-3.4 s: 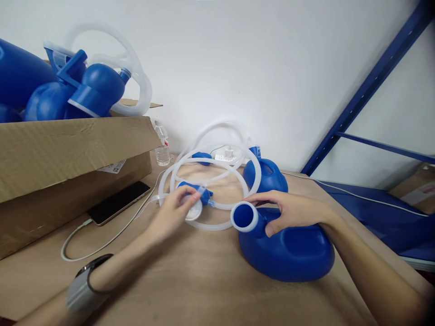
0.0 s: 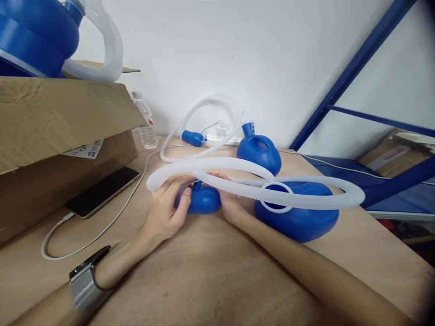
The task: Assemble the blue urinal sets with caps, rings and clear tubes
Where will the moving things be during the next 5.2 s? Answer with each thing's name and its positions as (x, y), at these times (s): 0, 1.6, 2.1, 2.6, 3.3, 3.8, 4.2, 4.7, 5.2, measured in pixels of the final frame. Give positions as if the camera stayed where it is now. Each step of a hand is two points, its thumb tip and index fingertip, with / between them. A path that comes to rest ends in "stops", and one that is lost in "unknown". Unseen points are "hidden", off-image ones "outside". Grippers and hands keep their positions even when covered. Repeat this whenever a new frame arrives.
blue receiver cup with handle: (203, 199) (189, 220) (197, 220) (199, 219) (200, 219) (203, 216) stops
translucent cap with strap: hidden (174, 239) (180, 240) (183, 240) (185, 242) (185, 235) stops
clear corrugated tube with end cap: (251, 188) (239, 186) (249, 182) (251, 177) (250, 176) (250, 173) (250, 173) (254, 184) (257, 187)
left hand: (188, 187)/(196, 180) (198, 186)/(200, 186) (188, 185)/(192, 186) (189, 196)/(190, 200) (190, 210)/(189, 199) (194, 207)/(188, 208) (189, 200)/(192, 207) (190, 201)/(189, 210) (193, 202)/(191, 211)
right hand: (207, 175)/(203, 176) (184, 214)/(193, 196) (193, 192)/(197, 164) (201, 186)/(210, 156) (201, 184)/(212, 155) (204, 182)/(215, 155) (202, 186)/(208, 160) (191, 207)/(193, 196) (193, 212)/(197, 202)

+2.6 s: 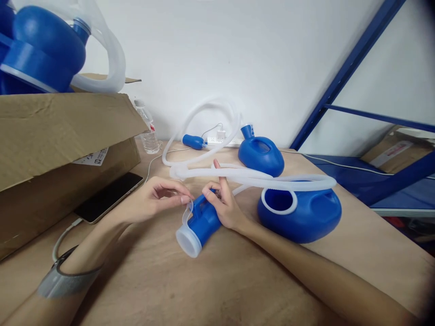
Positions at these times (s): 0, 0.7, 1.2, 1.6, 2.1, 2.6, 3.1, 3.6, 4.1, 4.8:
clear corrugated tube with end cap: (251, 178) (251, 177) (250, 174) (250, 174) (256, 185) (259, 187) (258, 189) (259, 192) stops
left hand: (192, 199)/(193, 203) (194, 212)/(192, 202) (197, 209)/(191, 211) (192, 203)/(195, 209) (193, 203)/(193, 212) (196, 205)/(195, 213) (198, 204)/(194, 212) (200, 209)/(193, 209) (196, 202)/(192, 208) (190, 202)/(196, 207)
right hand: (203, 189)/(211, 159) (203, 187)/(212, 158) (206, 185)/(215, 157) (204, 188)/(209, 163) (195, 210)/(195, 199) (196, 215)/(200, 205) (191, 211)/(197, 207) (196, 213)/(206, 209) (196, 213)/(198, 207) (199, 208)/(202, 205)

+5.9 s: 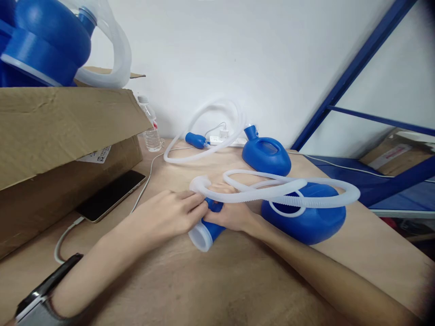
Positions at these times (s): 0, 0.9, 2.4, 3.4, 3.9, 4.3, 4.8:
blue receiver cup with handle: (213, 223) (212, 224) (208, 219) (209, 210) (223, 206) (205, 192) (183, 170)
translucent cap with strap: (200, 237) (205, 238) (195, 227) (197, 219) (201, 217) (188, 201) (166, 173)
clear corrugated tube with end cap: (269, 193) (270, 192) (266, 190) (259, 185) (277, 144) (299, 135) (267, 166)
left hand: (197, 207)/(199, 211) (199, 204)/(201, 202) unknown
right hand: (199, 206)/(210, 206) (197, 207)/(207, 206) (195, 202)/(207, 199) (196, 189)/(193, 183) (230, 144)/(212, 158) (363, 84)/(313, 119) (375, 112)/(350, 136)

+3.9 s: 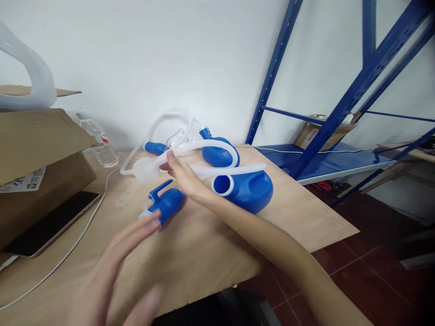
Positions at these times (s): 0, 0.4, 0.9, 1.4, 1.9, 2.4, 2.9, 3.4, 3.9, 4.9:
large blue urinal bottle: (247, 191) (247, 191) (247, 191) (247, 191) (247, 191) (237, 198) (235, 199) (236, 203) (236, 200) (237, 193)
blue receiver cup with handle: (167, 203) (161, 196) (140, 180) stops
translucent cap with strap: (145, 217) (143, 208) (120, 186) (131, 192) stops
clear corrugated tube with end cap: (204, 145) (194, 139) (204, 163) (200, 136) (204, 132) (193, 127) (182, 142) (173, 145) (179, 146) (183, 141)
right hand: (162, 150)/(154, 164) (220, 103)/(195, 128) (257, 115)/(247, 133) (201, 140)/(194, 153) (207, 143)/(195, 149) (229, 199)/(213, 177) (222, 198)/(210, 177) (216, 201)/(206, 182) unknown

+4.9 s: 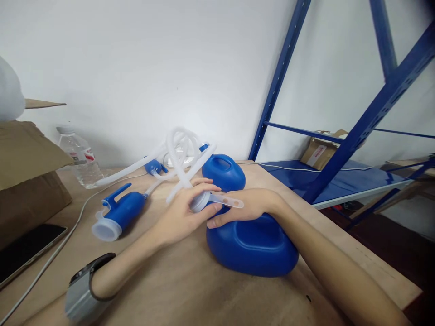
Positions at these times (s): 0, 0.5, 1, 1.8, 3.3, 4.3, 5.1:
large blue urinal bottle: (252, 243) (243, 243) (242, 249) (244, 239) (241, 240) (245, 240) (247, 241)
clear corrugated tube with end cap: (178, 163) (187, 156) (182, 155) (182, 155) (178, 157) (178, 156) (174, 157)
left hand: (218, 203)/(221, 190) (218, 191)/(205, 194) (217, 194)/(218, 186) (218, 207)/(226, 195) (216, 203)/(223, 195) (217, 200)/(221, 198) (215, 207)/(218, 187)
right hand: (205, 227)/(197, 219) (205, 226)/(210, 217) (203, 226)/(204, 218) (224, 247)/(197, 209) (218, 209)/(213, 210) (223, 212)/(214, 210) (217, 207)/(220, 210)

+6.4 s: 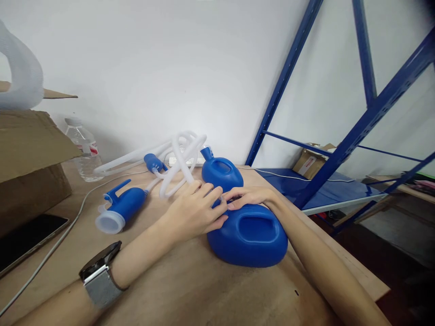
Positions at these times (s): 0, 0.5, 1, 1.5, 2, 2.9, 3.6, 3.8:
left hand: (226, 213)/(221, 203) (211, 224)/(221, 202) (215, 201)/(222, 200) (215, 201)/(221, 201) (217, 201)/(221, 199) (216, 200)/(219, 200) (221, 201)/(220, 202) (222, 202)/(221, 200)
right hand: (227, 209)/(216, 209) (226, 209)/(215, 204) (228, 210)/(217, 206) (225, 206)/(216, 205) (227, 210)/(224, 205) (229, 212)/(212, 206) (229, 208)/(234, 217) (229, 208)/(234, 216)

